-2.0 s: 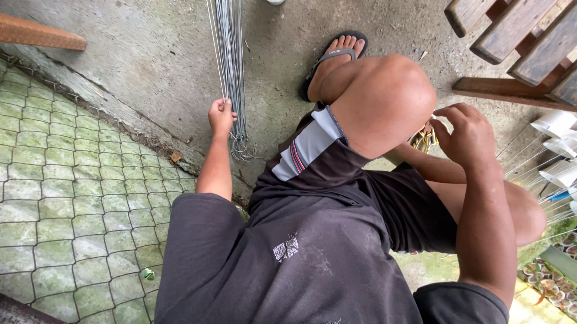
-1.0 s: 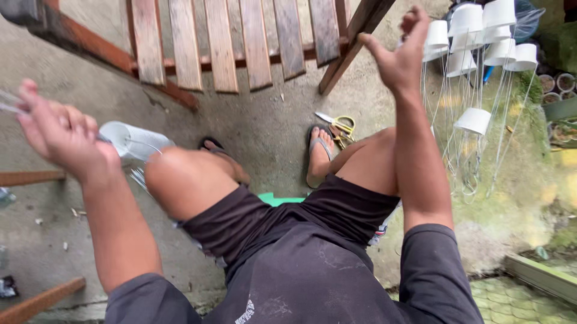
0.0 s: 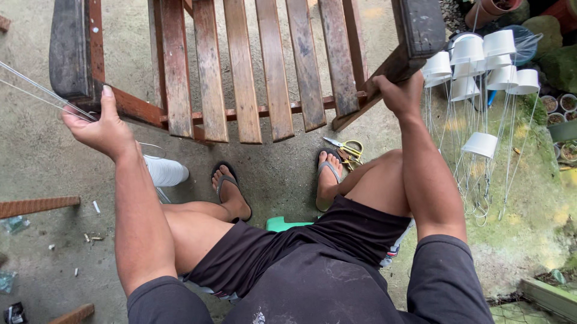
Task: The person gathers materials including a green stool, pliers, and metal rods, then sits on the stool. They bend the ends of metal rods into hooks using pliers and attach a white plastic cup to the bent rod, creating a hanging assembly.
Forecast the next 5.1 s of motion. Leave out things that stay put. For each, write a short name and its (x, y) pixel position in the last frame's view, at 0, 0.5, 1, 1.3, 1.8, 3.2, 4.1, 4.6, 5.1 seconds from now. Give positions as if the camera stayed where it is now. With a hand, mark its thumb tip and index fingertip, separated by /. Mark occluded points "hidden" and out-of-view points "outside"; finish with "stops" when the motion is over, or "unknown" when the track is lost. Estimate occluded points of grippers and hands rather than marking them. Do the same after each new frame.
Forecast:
three-pronged metal wire hanger: (72, 108) (134, 174) (236, 137) (237, 114) (261, 97) (259, 114) (273, 113) stops
slatted wooden armchair: (252, 59) (278, 92) stops
left hand: (103, 86)/(79, 93) (117, 153)/(129, 159) (185, 158)/(204, 148) (183, 114)/(200, 105) (221, 62)/(231, 37) (243, 73)/(245, 76) (250, 71)/(255, 76) (249, 70)/(258, 71) (244, 67)/(253, 73)
right hand: (377, 78)/(378, 78) (380, 151)/(392, 137) (365, 143)/(346, 128) (296, 146)/(294, 130) (284, 162)/(274, 159) (272, 143)/(277, 131) (285, 145)/(285, 139) (285, 146)/(282, 137) (282, 139)/(282, 129)

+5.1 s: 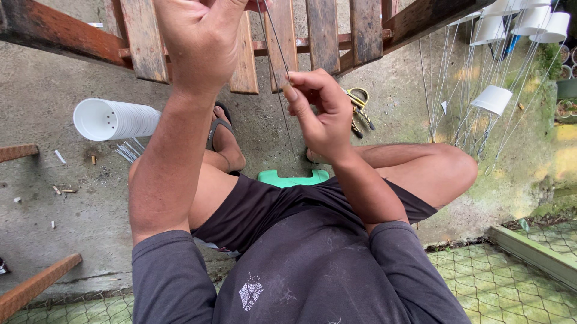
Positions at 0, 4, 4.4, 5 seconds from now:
three-pronged metal wire hanger: (282, 59) (270, 65) (303, 89) (294, 59)
right hand: (291, 90)/(291, 78) (286, 127)/(284, 125) (306, 51)/(302, 58) (290, 35)/(291, 44)

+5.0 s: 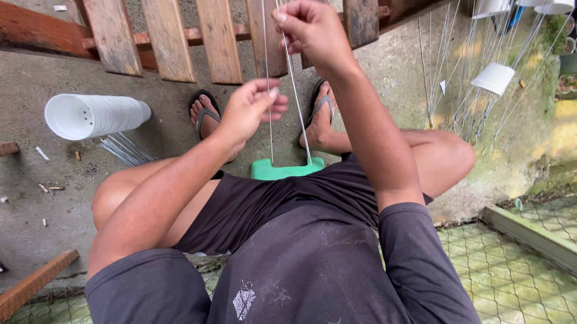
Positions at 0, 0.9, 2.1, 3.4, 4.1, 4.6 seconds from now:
three-pronged metal wire hanger: (283, 40) (270, 63) (268, 70) (248, 42) (253, 53) (258, 25)
rusty pliers with yellow-black handles: (357, 99) (357, 99) (357, 99) (341, 111) (443, 93) (550, 56)
left hand: (273, 89)/(278, 81) (256, 119)/(235, 98) (278, 129)/(289, 121) (279, 147)/(288, 141) (273, 124)/(279, 117) (279, 110)/(280, 101)
right hand: (278, 12)/(280, 23) (281, 39)/(276, 37) (518, 298)/(451, 285) (336, 122)/(342, 120) (447, 111)/(447, 119) (557, 98)/(545, 95)

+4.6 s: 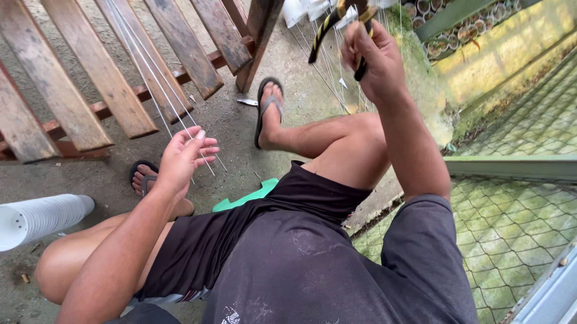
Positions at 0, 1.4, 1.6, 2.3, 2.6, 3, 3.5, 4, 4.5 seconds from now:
three-pronged metal wire hanger: (153, 76) (166, 93) (182, 116) (203, 140) stops
rusty pliers with yellow-black handles: (353, 16) (368, 4) (345, 60) (268, 173) stops
left hand: (201, 135)/(201, 130) (208, 148)/(218, 146) (206, 154)/(221, 152) (217, 165)/(229, 165) stops
right hand: (362, 35)/(357, 37) (377, 7)/outside (358, 65)/(350, 52) (270, 170)/(260, 164) (270, 170)/(264, 168) (273, 169)/(270, 165) stops

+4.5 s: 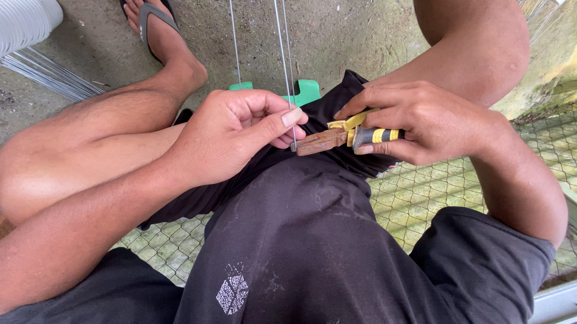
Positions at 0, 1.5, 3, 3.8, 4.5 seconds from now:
rusty pliers with yellow-black handles: (348, 135) (339, 129) (335, 137) (328, 143) (327, 141)
left hand: (290, 116)/(302, 121) (287, 106)/(291, 116) (277, 117)/(286, 112) (275, 123)/(286, 119) (276, 122)/(287, 119)
right hand: (360, 154)/(357, 138) (360, 136)/(375, 124) (354, 147)/(354, 161) (348, 149)/(352, 161) (346, 145)/(357, 158)

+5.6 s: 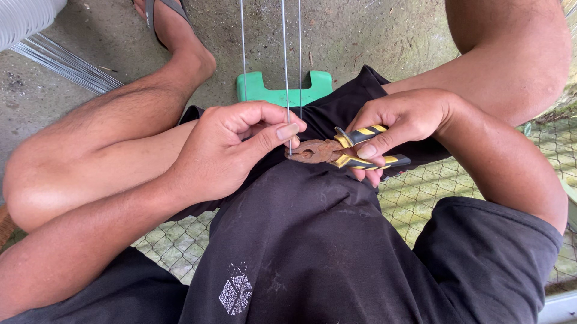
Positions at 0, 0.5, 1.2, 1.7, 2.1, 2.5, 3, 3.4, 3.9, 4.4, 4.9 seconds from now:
three-pronged metal wire hanger: (286, 50) (282, 51) (282, 50) (281, 48) (278, 48) (273, 50) (277, 30) outside outside outside outside
rusty pliers with yellow-black handles: (343, 151) (342, 152) (340, 147) (345, 141) (341, 137) (361, 125) (346, 39) (335, 36) (323, 20) (286, 27) (301, 25)
left hand: (288, 130)/(299, 128) (286, 131)/(296, 130) (286, 123)/(294, 123) (286, 120)/(292, 122) (283, 116)/(291, 117) (279, 122)/(290, 121) (274, 108)/(285, 109) (264, 81)/(277, 79) (246, 45)/(252, 31) (223, 53)/(220, 34) (272, 63)/(269, 35)
right hand: (363, 158)/(381, 167) (363, 159)/(366, 176) (352, 164)/(367, 171) (353, 166)/(361, 151) (350, 162)/(355, 146) (368, 152)/(368, 144) (340, 71)/(324, 77) (314, 85)/(311, 84) (302, 62)/(301, 58) (271, 72)/(271, 75) (288, 71)/(282, 65)

